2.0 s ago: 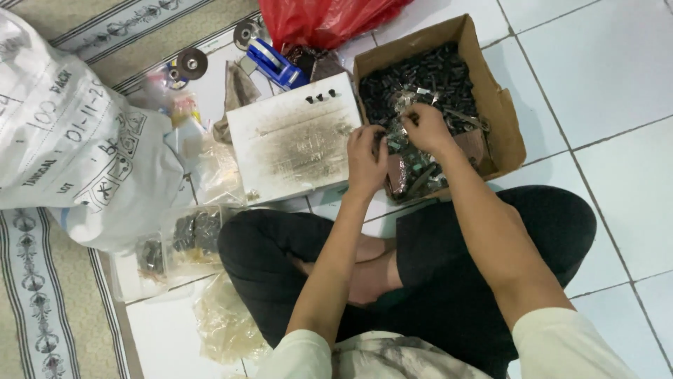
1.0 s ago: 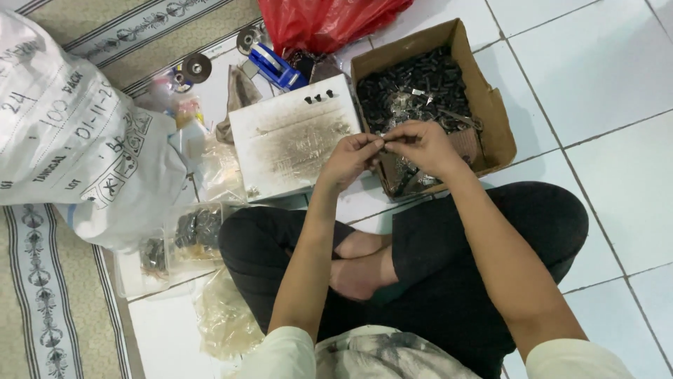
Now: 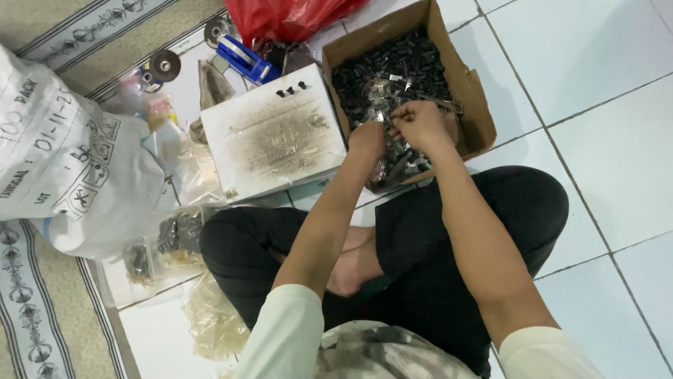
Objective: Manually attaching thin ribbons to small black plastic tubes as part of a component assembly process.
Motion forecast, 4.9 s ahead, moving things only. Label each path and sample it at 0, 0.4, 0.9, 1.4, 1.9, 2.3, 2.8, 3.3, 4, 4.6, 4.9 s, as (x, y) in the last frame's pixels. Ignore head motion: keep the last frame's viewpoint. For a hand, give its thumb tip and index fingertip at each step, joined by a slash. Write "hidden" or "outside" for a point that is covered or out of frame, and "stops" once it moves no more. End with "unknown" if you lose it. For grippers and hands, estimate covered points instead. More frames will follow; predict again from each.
small black plastic tube: (396, 121) (394, 110) (333, 129) (299, 155) (303, 158) (299, 158) (282, 130) (271, 99) stops
left hand: (377, 140)/(376, 144) (376, 139)/(377, 144) (327, 138)/(328, 129) (296, 161)/(296, 153) (303, 161)/(302, 154) (300, 160)/(299, 153) (274, 145)/(266, 129) (265, 137)/(246, 116) (283, 132)/(272, 113) (355, 157)/(352, 164) (356, 157)/(353, 164)
right hand: (395, 121)/(391, 117) (396, 114)/(393, 108) (338, 131)/(336, 121) (305, 151)/(305, 141) (305, 156)/(302, 151) (299, 154)/(295, 155) (287, 133)/(285, 125) (276, 97)/(271, 94) (284, 88)/(276, 80) (390, 145)/(386, 139) (386, 153)/(381, 152)

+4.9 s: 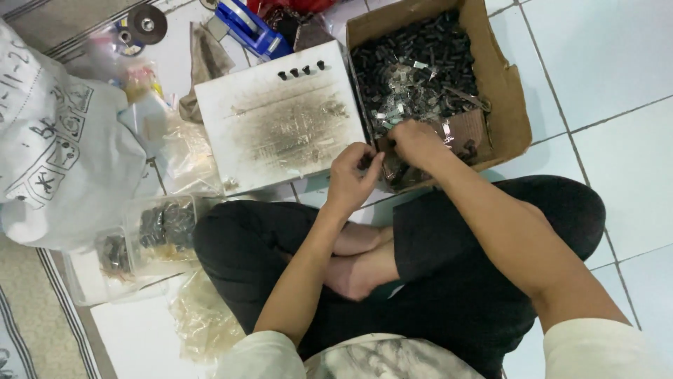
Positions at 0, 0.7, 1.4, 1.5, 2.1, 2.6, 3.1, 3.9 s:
small black plastic tube: hidden hidden hidden hidden (435, 106) (420, 102) (437, 91) (315, 153)
left hand: (381, 154)/(376, 161) (378, 88)/(378, 97) (388, 86)/(385, 87) (401, 75)/(407, 77) (390, 135)/(397, 134) (389, 89)/(385, 89) (399, 92)/(400, 80) (304, 159)/(298, 144)
right hand: (400, 148)/(393, 145) (406, 130)/(407, 116) (413, 123)/(411, 110) (417, 114)/(417, 99) (420, 112)/(422, 106) (418, 111)/(417, 112) (428, 91)/(426, 88) (327, 148)/(325, 146)

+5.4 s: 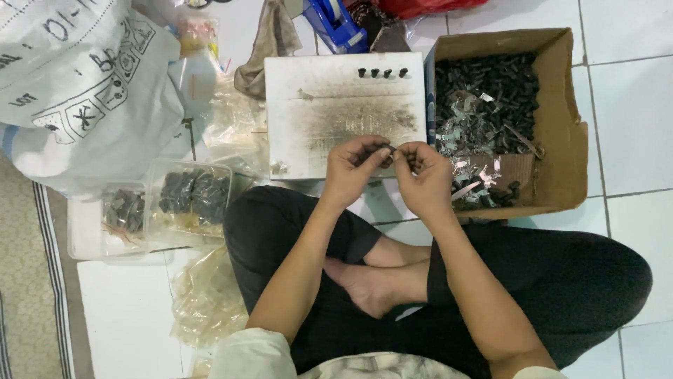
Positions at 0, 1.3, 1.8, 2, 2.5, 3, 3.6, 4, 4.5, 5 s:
small black plastic tube: (391, 151) (352, 82) (348, 73) (349, 71) (342, 73) stops
left hand: (389, 150)/(388, 141) (359, 134)/(356, 117) (351, 124)/(333, 96) (354, 123)/(335, 96) (374, 125)/(376, 113) (461, 136)/(469, 128) (449, 139)/(446, 138) (459, 140)/(454, 144) (465, 142)/(458, 137) (456, 144)/(454, 145)
right hand: (399, 156)/(397, 156) (356, 80)/(353, 76) (351, 74)/(349, 70) (351, 75)/(351, 70) (381, 69)/(380, 51) (444, 151)/(443, 140) (461, 146)/(463, 129) (465, 148)/(458, 139) (472, 142)/(467, 142) (464, 143)/(464, 140)

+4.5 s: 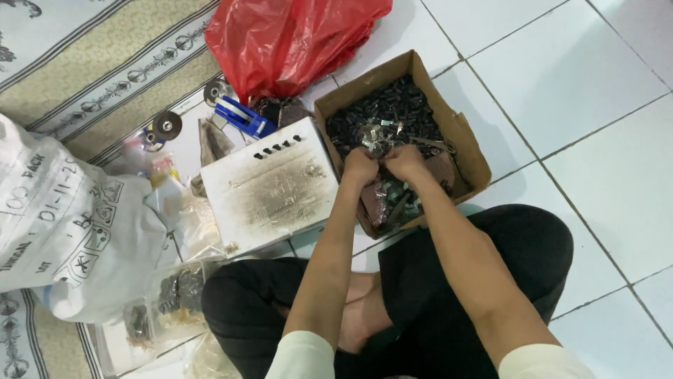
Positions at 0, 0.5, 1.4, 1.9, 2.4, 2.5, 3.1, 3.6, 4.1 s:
small black plastic tube: hidden (389, 158) (269, 193) (270, 193) (245, 159) (246, 156) (255, 154) stops
left hand: (376, 162)/(374, 159) (372, 166)/(373, 166) (260, 195)/(262, 187) (262, 195)/(264, 187) (240, 189)/(227, 169) (245, 188)/(233, 168) (254, 185)/(240, 165) stops
right hand: (385, 159)/(384, 159) (388, 160)/(389, 157) (274, 190)/(273, 188) (273, 192)/(273, 189) (247, 158)/(242, 155) (251, 154)/(246, 152) (261, 155)/(255, 151) (256, 147)/(244, 143) (259, 146)/(250, 143)

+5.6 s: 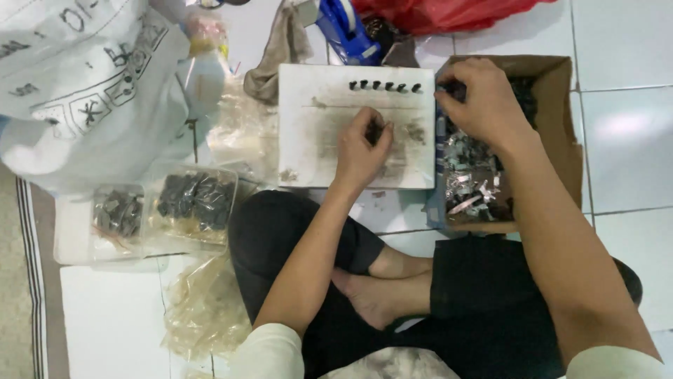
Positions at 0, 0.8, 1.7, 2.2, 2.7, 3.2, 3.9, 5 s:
left hand: (390, 126)/(379, 133) (448, 123)/(448, 124) (469, 128)/(468, 135) (473, 127)/(469, 123) (481, 125)/(471, 121) (479, 121)/(474, 122) (477, 127)/(472, 124) (478, 127)/(472, 121)
right hand: (438, 94)/(439, 82) (478, 146)/(473, 143) (486, 138)/(483, 132) (484, 135)/(483, 130) (489, 130)/(488, 125) (483, 132)/(486, 125) stops

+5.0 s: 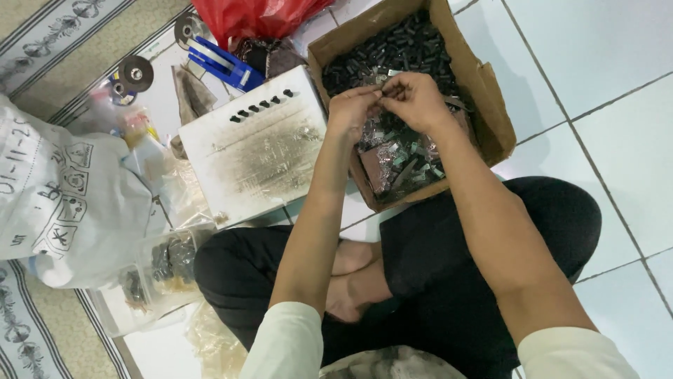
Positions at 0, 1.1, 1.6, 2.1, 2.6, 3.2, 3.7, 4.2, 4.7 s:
small black plastic tube: (381, 96) (380, 93) (384, 98) hidden hidden (392, 68) (379, 92) (251, 193) (245, 199)
left hand: (381, 93)/(377, 87) (379, 92)/(376, 91) (382, 99)/(376, 101) (354, 103)/(349, 104) (347, 96)/(351, 106) (366, 93)/(369, 87) (329, 107)/(333, 101) (238, 198)/(236, 189) (243, 201)/(239, 192)
right hand: (379, 102)/(381, 90) (379, 99)/(378, 88) (386, 107)/(384, 97) (369, 123)/(370, 114) (386, 108)/(379, 95) (395, 65)/(390, 71) (378, 94)/(374, 99) (256, 190)/(255, 193) (249, 198)/(249, 200)

